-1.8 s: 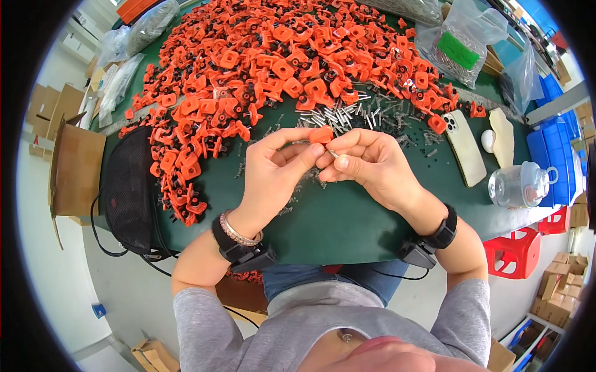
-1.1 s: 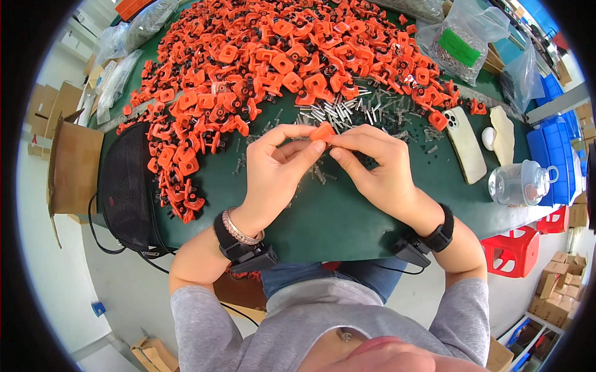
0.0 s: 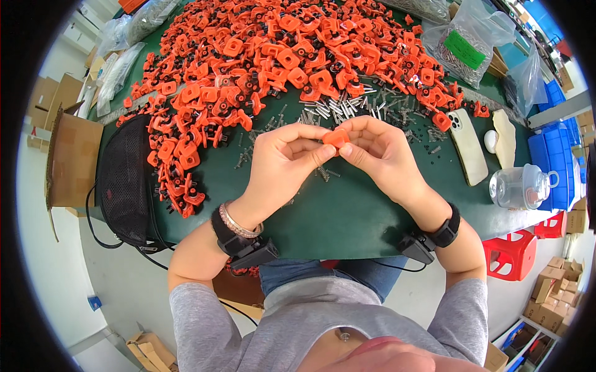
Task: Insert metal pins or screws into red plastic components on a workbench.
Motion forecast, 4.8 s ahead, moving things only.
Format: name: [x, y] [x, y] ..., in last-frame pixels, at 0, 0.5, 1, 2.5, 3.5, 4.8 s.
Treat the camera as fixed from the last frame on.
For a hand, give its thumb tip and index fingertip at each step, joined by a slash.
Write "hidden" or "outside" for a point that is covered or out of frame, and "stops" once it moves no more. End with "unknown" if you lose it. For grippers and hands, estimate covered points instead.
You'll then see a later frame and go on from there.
red plastic component with black stem: [336, 139] [363, 123] [377, 108] [356, 148] [260, 243] hidden
left hand: [331, 147]/[332, 135] [332, 150]/[333, 135] [345, 153]/[344, 148] [329, 141]/[333, 135] [266, 254]/[255, 237] [284, 151]/[282, 157]
right hand: [341, 147]/[336, 133] [371, 123]/[360, 115] [383, 110]/[374, 104] [370, 146]/[356, 138] [345, 158]/[334, 146] [243, 289]/[233, 249]

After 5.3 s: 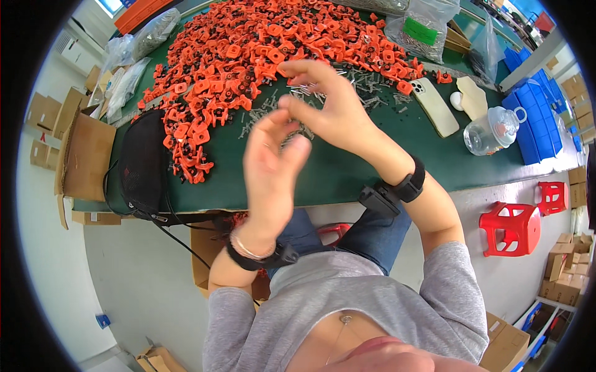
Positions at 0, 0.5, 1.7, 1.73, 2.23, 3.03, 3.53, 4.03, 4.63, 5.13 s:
silver metal pin: hidden hidden hidden hidden hidden [348, 89] [339, 94] [323, 106] [320, 113] [322, 121]
left hand: [308, 142]/[293, 113] [386, 200]/[386, 163] [367, 213]/[374, 189] [366, 218]/[373, 194] [368, 175]/[373, 149] [268, 93]/[263, 90] [269, 92]/[266, 91] [309, 111]/[311, 112] [313, 112]/[315, 111] [318, 121]/[317, 110]
right hand: [283, 103]/[284, 71] [343, 37]/[321, 35] [417, 45]/[410, 36] [436, 49]/[435, 39] [342, 66]/[341, 60] [355, 92]/[354, 86] [343, 96]/[343, 90] [330, 106]/[328, 102] [323, 115]/[323, 110] [322, 119]/[316, 111]

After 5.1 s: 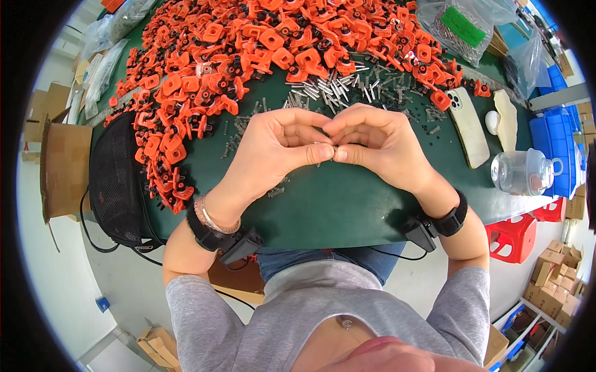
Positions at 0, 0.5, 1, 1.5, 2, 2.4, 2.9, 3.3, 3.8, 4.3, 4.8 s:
red plastic component with black stem: hidden [224, 105] [223, 105] [305, 117] [326, 121] [333, 125] [335, 123] [336, 126] [371, 109] [370, 110] [373, 121]
silver metal pin: [334, 149] [333, 142] [331, 136] [330, 143] [335, 136] hidden hidden hidden hidden hidden hidden
left hand: [330, 149]/[328, 127] [328, 147]/[327, 120] [222, 104]/[223, 86] [299, 124]/[290, 112] [326, 139]/[315, 124] [327, 135]/[323, 121] [325, 133]/[326, 120] [330, 134]/[327, 121] [330, 141]/[329, 132] [335, 124]/[331, 118] [330, 107]/[336, 112]
right hand: [336, 148]/[329, 135] [332, 153]/[325, 136] [339, 140]/[333, 126] [335, 151]/[321, 136] [339, 143]/[326, 126] [346, 138]/[343, 127] [342, 131]/[342, 111] [346, 133]/[340, 115] [378, 102]/[365, 95] [371, 99]/[357, 95] [375, 109]/[361, 105]

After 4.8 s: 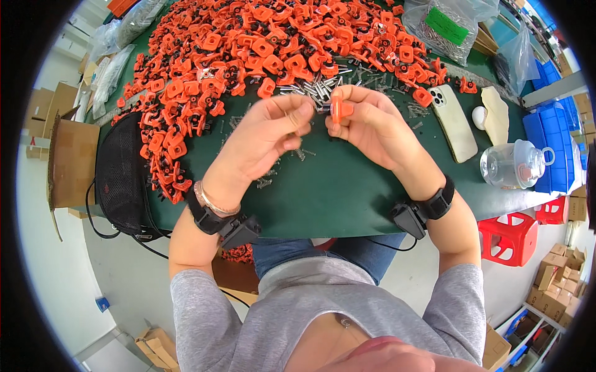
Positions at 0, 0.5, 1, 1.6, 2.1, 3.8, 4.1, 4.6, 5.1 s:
red plastic component with black stem: [337, 110] [335, 118] [329, 123] [321, 122] hidden hidden hidden hidden hidden
silver metal pin: hidden hidden hidden hidden hidden hidden [340, 85] [333, 102] [322, 108]
left hand: [309, 103]/[315, 109] [307, 112]/[317, 113] [310, 125]/[307, 111] [323, 145]/[312, 106] [257, 253]/[257, 245] [298, 134]/[297, 124] [301, 138]/[296, 133] [309, 139]/[301, 132] [308, 117]/[305, 116]
right hand: [349, 104]/[337, 101] [348, 112]/[333, 104] [341, 120]/[324, 110] [337, 118]/[319, 110] [350, 90]/[334, 89] [341, 97]/[339, 92] [344, 98]/[341, 92] [332, 109]/[330, 99] [333, 110]/[329, 102]

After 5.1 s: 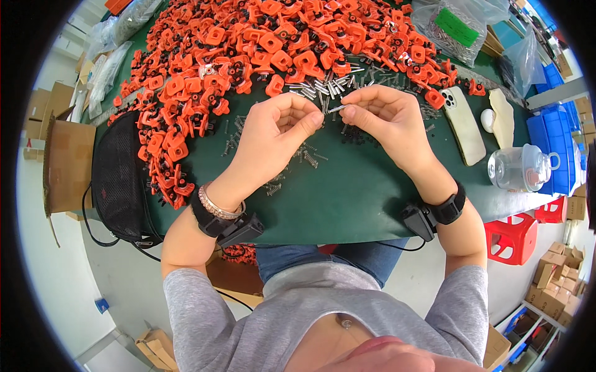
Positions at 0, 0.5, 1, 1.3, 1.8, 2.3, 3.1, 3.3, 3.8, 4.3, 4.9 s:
red plastic component with black stem: hidden hidden hidden hidden hidden hidden hidden hidden [225, 104] [313, 113] [323, 115]
silver metal pin: [336, 109] [332, 118] [335, 123] [332, 125] [338, 124] [337, 128] [333, 127] [332, 127] [329, 127] [328, 127] hidden
small metal coil spring: [323, 114] [327, 120] [331, 126] [325, 127] [331, 125] hidden hidden hidden hidden hidden hidden
left hand: [321, 118]/[318, 116] [326, 124]/[323, 119] [331, 140]/[326, 123] [328, 137]/[325, 118] [328, 133]/[326, 115] [327, 127]/[331, 122] [327, 132]/[332, 111] [328, 134]/[334, 111] [231, 109]/[221, 96] [311, 116]/[310, 98] [319, 119]/[321, 110]
right hand: [348, 112]/[343, 102] [339, 122]/[334, 112] [342, 119]/[336, 113] [340, 120]/[334, 117] [344, 112]/[339, 111] [344, 128]/[336, 121] [337, 136]/[326, 121] [336, 139]/[324, 121] [338, 132]/[329, 121] [335, 132]/[325, 118] [335, 132]/[333, 120]

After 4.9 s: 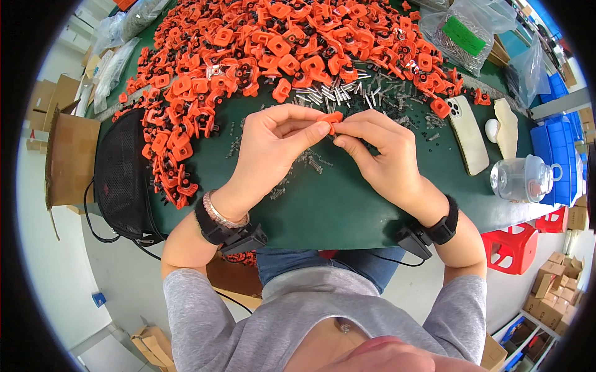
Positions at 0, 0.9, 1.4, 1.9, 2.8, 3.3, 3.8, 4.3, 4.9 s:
red plastic component with black stem: [330, 121] [334, 123] [346, 124] [351, 120] [354, 138] [349, 137] [345, 136] [300, 212] hidden
left hand: [326, 125]/[328, 116] [329, 128]/[333, 118] [319, 117]/[323, 112] [306, 139]/[301, 133] [326, 121]/[330, 139] [328, 128]/[331, 133] [328, 130]/[329, 127] [303, 226]/[298, 202] [226, 246]/[219, 240]
right hand: [341, 138]/[340, 127] [346, 135]/[344, 124] [354, 124]/[352, 114] [358, 119]/[353, 110] [368, 135]/[353, 126] [360, 133]/[348, 126] [348, 137]/[342, 123] [335, 173]/[322, 145] [350, 133]/[338, 122]

